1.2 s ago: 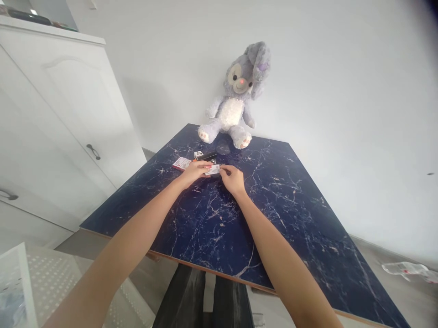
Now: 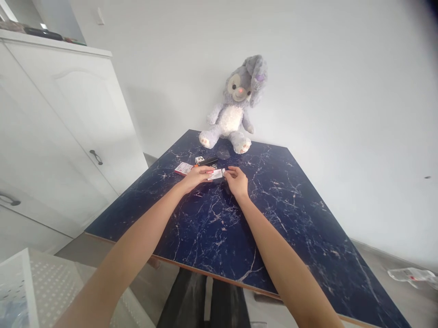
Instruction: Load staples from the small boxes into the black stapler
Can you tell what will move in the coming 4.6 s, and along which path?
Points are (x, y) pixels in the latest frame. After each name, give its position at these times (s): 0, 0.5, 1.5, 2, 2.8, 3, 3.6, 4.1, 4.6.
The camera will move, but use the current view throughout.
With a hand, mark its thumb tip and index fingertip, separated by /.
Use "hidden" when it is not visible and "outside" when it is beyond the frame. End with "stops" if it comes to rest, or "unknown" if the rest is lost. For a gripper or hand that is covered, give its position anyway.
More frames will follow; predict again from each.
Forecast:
black stapler: (210, 161) (210, 161) (206, 165) (204, 162) (200, 164) (200, 164) (233, 186) (247, 195) (249, 196)
red and white staple box: (181, 171) (181, 171) (181, 171) (181, 171) (181, 171) (181, 171) (210, 197) (210, 207) (210, 207)
small white printed box: (200, 159) (200, 159) (200, 159) (200, 159) (200, 159) (200, 159) (225, 181) (231, 186) (231, 186)
left hand: (214, 175)/(216, 170) (214, 177)/(216, 169) (200, 172)/(199, 163) (201, 170)/(197, 162) (182, 156)/(176, 155) (188, 153)/(186, 151) (218, 183)/(222, 178) (225, 192)/(228, 187) (223, 192)/(229, 191)
right hand: (226, 173)/(227, 169) (223, 174)/(226, 162) (213, 172)/(219, 155) (222, 169)/(229, 157) (226, 171)/(232, 159) (228, 169)/(226, 165) (233, 192)/(230, 173) (247, 198)/(248, 195) (260, 198)/(257, 195)

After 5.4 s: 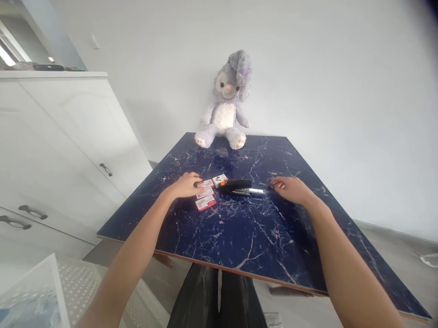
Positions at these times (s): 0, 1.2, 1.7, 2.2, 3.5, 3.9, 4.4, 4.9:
red and white staple box: (206, 184) (220, 183) (217, 179) (215, 173) (204, 169) (211, 174) (220, 179) (226, 180)
strip of silver staples: hidden hidden hidden (242, 177) (255, 189) (256, 189) hidden hidden
left hand: (206, 187)/(204, 182) (218, 180)/(217, 179) (213, 175)/(212, 176) (211, 172)/(210, 172) (202, 163)/(205, 165) (207, 168)/(214, 168) (213, 176)/(222, 171) (218, 181)/(222, 171)
right hand: (279, 186)/(271, 185) (231, 194)/(229, 179) (233, 189)/(234, 185) (240, 180)/(241, 176) (261, 190)/(260, 189) (259, 192)/(258, 189) (234, 186)/(233, 181) (236, 183)/(239, 183)

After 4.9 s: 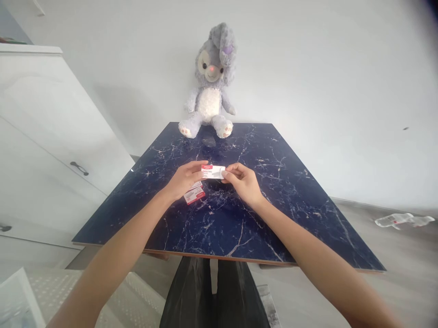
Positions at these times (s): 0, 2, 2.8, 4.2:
red and white staple box: (213, 172) (182, 173) (182, 173) (194, 188)
left hand: (204, 173)/(208, 162) (211, 182)/(212, 175) (211, 182)/(212, 178) (190, 196)/(201, 177)
right hand: (223, 174)/(226, 174) (240, 160)/(236, 170) (237, 162)/(232, 173) (234, 167)/(225, 170)

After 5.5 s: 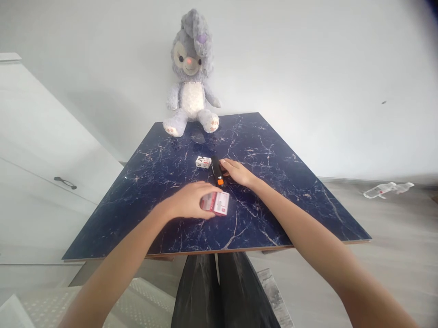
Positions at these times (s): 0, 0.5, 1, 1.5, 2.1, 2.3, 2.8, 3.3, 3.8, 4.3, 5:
red and white staple box: (209, 200) (187, 170) hidden hidden hidden hidden hidden hidden (191, 180) (205, 182) (203, 181)
red and white staple box: (214, 202) (189, 188) (192, 192) (195, 198) (207, 190) (207, 193) (202, 180) (199, 184) (198, 189) stops
red and white staple box: (222, 203) (202, 188) (202, 187) (203, 201) (207, 195) (208, 199) (205, 185) (203, 190) stops
left hand: (212, 214)/(223, 192) (194, 185)/(193, 163) (208, 194)/(211, 178) (197, 212)/(212, 192) (215, 202)/(216, 185) (214, 211)/(215, 186) (208, 191)/(202, 178) (209, 196)/(204, 179) (192, 189)/(189, 182) (206, 192)/(203, 181) (200, 161)/(204, 159)
right hand: (220, 159)/(215, 165) (220, 160)/(214, 164) (220, 160)/(215, 165) (219, 162)/(215, 166) (219, 162)/(217, 168) (220, 161)/(217, 169) (221, 158)/(216, 168) (213, 167)/(217, 176) (216, 163)/(218, 174) (216, 163)/(218, 174) (217, 160)/(215, 171)

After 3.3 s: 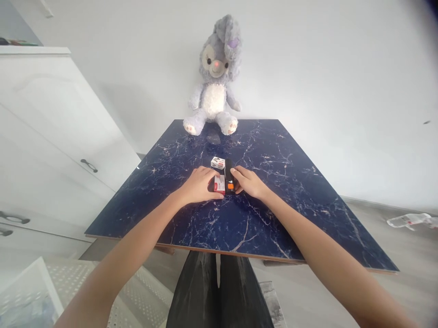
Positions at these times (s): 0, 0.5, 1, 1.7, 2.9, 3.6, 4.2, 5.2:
black stapler: (229, 176) (229, 175) (229, 176) (228, 177) (230, 176) (296, 156) (316, 161) (316, 161)
red and white staple box: hidden (206, 178) (220, 182) (218, 181) (220, 184) (291, 170) (306, 170) (306, 170)
red and white staple box: (219, 183) (220, 187) (220, 187) (220, 187) (222, 190) (295, 175) (308, 175) (308, 175)
red and white staple box: (219, 190) (219, 192) (219, 192) (219, 192) (220, 193) (293, 177) (307, 178) (307, 178)
small white printed box: (218, 163) (218, 163) (218, 163) (218, 163) (220, 170) (283, 159) (297, 159) (297, 159)
left hand: (222, 197)/(219, 179) (206, 187)/(204, 180) (220, 192)/(218, 180) (216, 161)/(220, 160) (215, 193)/(225, 166) (287, 174)/(287, 158) (248, 163)/(248, 158) (225, 167)/(222, 160)
right hand: (230, 168)/(232, 178) (233, 165)/(233, 176) (233, 165)/(233, 176) (234, 163)/(230, 173) (232, 170)/(231, 178) (301, 150)/(296, 157) (271, 150)/(270, 141) (245, 169)/(250, 158)

